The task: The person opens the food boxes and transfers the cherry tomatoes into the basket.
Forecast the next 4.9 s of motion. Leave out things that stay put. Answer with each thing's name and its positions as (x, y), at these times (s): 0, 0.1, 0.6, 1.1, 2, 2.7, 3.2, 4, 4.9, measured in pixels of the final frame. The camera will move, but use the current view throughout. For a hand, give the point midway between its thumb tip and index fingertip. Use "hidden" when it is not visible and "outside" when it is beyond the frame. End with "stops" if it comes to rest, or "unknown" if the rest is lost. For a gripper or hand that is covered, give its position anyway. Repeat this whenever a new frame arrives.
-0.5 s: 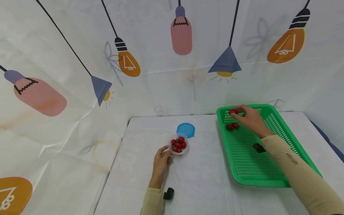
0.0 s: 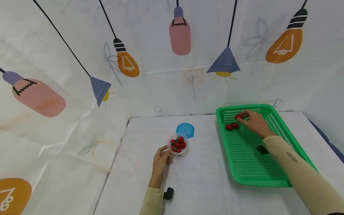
red cherry tomato: (238, 118) (239, 118) (239, 121) (239, 124) stops
right hand: (241, 118) (241, 119) (243, 122) (242, 124) (241, 117) (215, 113) (200, 119) (184, 136) (180, 141)

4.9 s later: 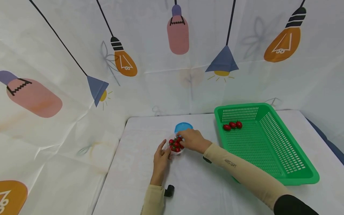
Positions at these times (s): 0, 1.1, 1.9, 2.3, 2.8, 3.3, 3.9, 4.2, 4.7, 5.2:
red cherry tomato: (179, 139) (179, 141) (179, 140) (179, 140) (178, 138) (178, 136) (190, 121) (200, 114) (222, 112) (238, 117)
right hand: (179, 141) (179, 143) (180, 144) (179, 143) (177, 141) (179, 138) (191, 123) (201, 116) (224, 112) (240, 116)

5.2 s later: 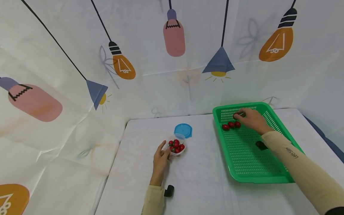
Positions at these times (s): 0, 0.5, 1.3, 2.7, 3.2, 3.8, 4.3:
red cherry tomato: (236, 116) (243, 121) (241, 122) hidden (240, 122) stops
right hand: (238, 115) (245, 121) (246, 123) (213, 117) (201, 118) (182, 133) (175, 137)

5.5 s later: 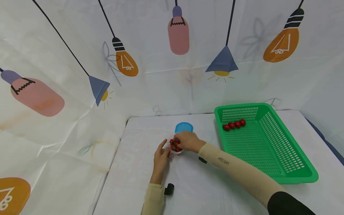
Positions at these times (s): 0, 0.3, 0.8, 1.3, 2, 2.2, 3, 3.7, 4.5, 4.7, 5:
red cherry tomato: (177, 141) (177, 141) (177, 141) (178, 139) (181, 134) (185, 130) (196, 122) (214, 117) (235, 117) (240, 116) (245, 117)
right hand: (176, 145) (177, 146) (177, 146) (177, 142) (180, 137) (184, 132) (196, 124) (214, 119) (236, 118) (241, 118) (246, 118)

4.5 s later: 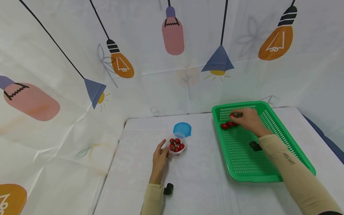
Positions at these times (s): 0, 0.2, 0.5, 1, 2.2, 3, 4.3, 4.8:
red cherry tomato: (232, 116) (237, 115) (242, 116) (246, 117) (246, 122) hidden (247, 123) (247, 123)
right hand: (233, 117) (238, 116) (243, 117) (247, 118) (247, 118) (220, 107) (182, 125) (175, 141)

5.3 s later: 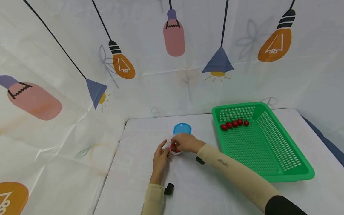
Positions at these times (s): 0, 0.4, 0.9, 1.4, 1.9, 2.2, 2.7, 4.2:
red cherry tomato: (176, 146) (175, 146) (175, 146) (175, 144) (175, 140) (177, 135) (184, 127) (229, 123)
right hand: (175, 149) (173, 152) (173, 152) (173, 149) (174, 145) (176, 140) (183, 130) (230, 122)

